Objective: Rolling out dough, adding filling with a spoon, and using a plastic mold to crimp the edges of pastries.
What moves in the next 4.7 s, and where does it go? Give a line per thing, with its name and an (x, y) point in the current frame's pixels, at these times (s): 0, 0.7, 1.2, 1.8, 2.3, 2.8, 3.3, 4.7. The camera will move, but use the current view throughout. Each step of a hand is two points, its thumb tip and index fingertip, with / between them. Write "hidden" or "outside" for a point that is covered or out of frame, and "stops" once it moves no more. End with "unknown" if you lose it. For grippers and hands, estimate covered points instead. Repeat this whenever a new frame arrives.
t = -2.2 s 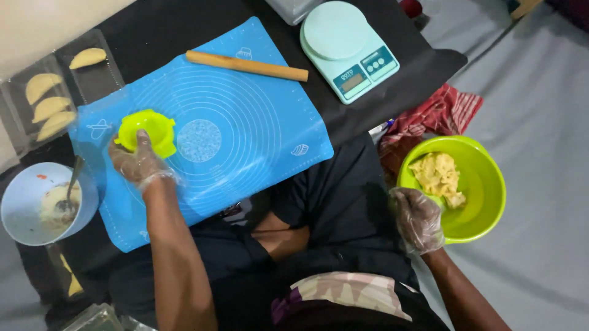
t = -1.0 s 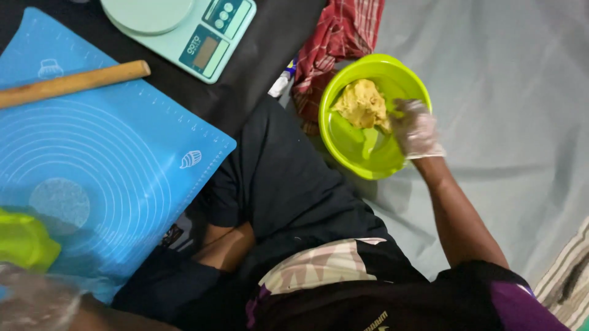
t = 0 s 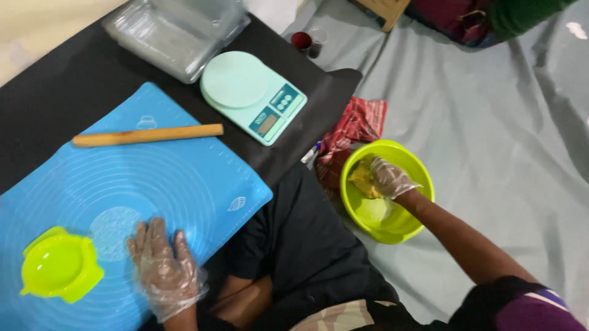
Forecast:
wooden rolling pin: (148, 136) (155, 131) (98, 177) (57, 193) (53, 198) (39, 201) (50, 224) (63, 221)
left hand: (179, 235)/(161, 222) (231, 145)/(199, 127) (160, 198)/(147, 194) (112, 228)/(104, 215) (109, 231)/(104, 219) (106, 229)/(98, 218) (99, 237)/(104, 222) (324, 216)/(327, 202)
right hand: (371, 180)/(369, 163) (379, 178)/(380, 170) unknown

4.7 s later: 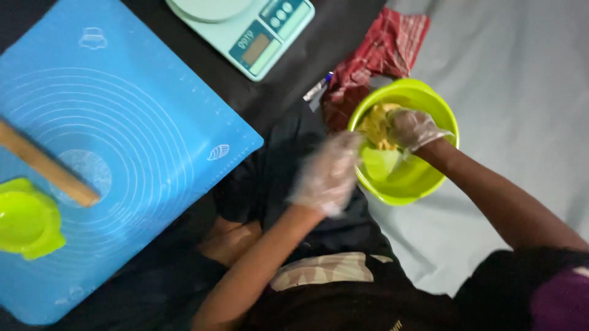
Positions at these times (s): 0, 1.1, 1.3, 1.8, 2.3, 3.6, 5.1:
small piece of dough: hidden (428, 129) (375, 119) (312, 182) (314, 181) (308, 187) outside
left hand: (344, 157)/(351, 141) (394, 139)/(391, 125) (371, 142)/(368, 107) (306, 174)/(314, 169) (307, 176)/(314, 170) (300, 179)/(305, 173) (197, 17)/(187, 2)
right hand: (395, 126)/(393, 119) (424, 141)/(421, 131) (389, 131)/(375, 119) (330, 19)/outside (324, 24)/outside (294, 197)/(283, 156) outside

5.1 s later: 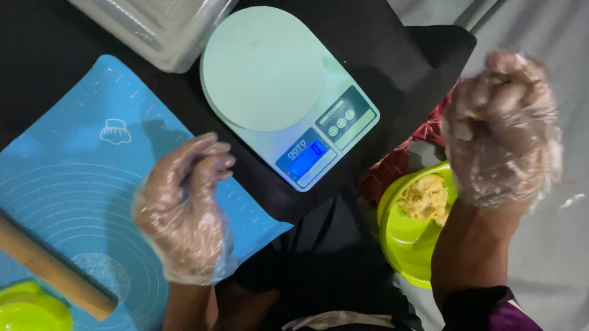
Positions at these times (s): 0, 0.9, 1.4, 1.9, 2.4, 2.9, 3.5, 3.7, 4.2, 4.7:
wooden rolling pin: (41, 260) (41, 260) (41, 260) (41, 260) (41, 260) (41, 260) (41, 260) (47, 196) (129, 140) (130, 149)
small piece of dough: (479, 124) (277, 83) (260, 109) (260, 109) (260, 109) (272, 91) (133, 214) (117, 245) (114, 220) (86, 210)
left hand: (220, 157)/(210, 140) (224, 147)/(209, 129) (177, 215)/(166, 206) (171, 218)/(160, 214) (172, 225)/(161, 219) (284, 102)/(252, 72) (139, 210)/(127, 202) (116, 243)/(110, 237) (97, 218)/(112, 207) (83, 217)/(95, 203)
right hand: (503, 92)/(501, 68) (270, 107)/(256, 52) (479, 177)/(483, 161) (417, 232)/(417, 211) (413, 227)/(413, 210) (432, 239)/(433, 224) (141, 204)/(135, 173) (107, 195)/(96, 157) (191, 120)/(190, 107) (81, 227)/(84, 186)

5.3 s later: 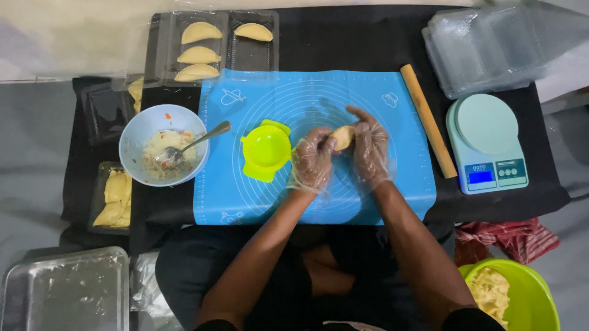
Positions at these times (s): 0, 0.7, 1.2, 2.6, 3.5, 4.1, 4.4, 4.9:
small piece of dough: (341, 138) (333, 133) (333, 133) (335, 128) (343, 138) (341, 136) stops
left hand: (333, 136)/(334, 136) (328, 129)/(327, 130) (319, 130)/(324, 130) (331, 129)/(333, 126) (338, 131)/(335, 136) (330, 130)/(334, 137) (330, 127)/(334, 133) (335, 130)/(333, 134)
right hand: (353, 125)/(344, 115) (337, 129)/(332, 113) (345, 125)/(338, 123) (358, 122)/(346, 106) (348, 126)/(342, 125) (353, 125)/(346, 120) (336, 132)/(342, 132) (347, 127)/(338, 133)

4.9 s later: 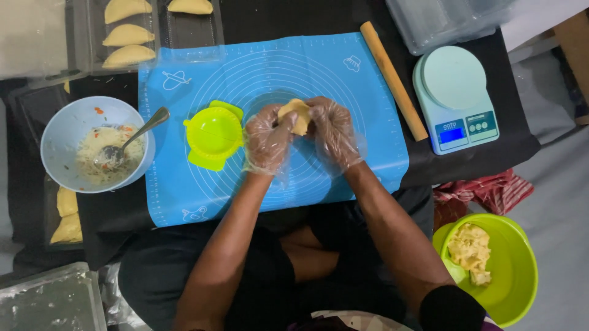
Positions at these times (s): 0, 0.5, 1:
right hand: (304, 106)/(296, 114) (311, 122)/(292, 118) (302, 124)/(313, 134)

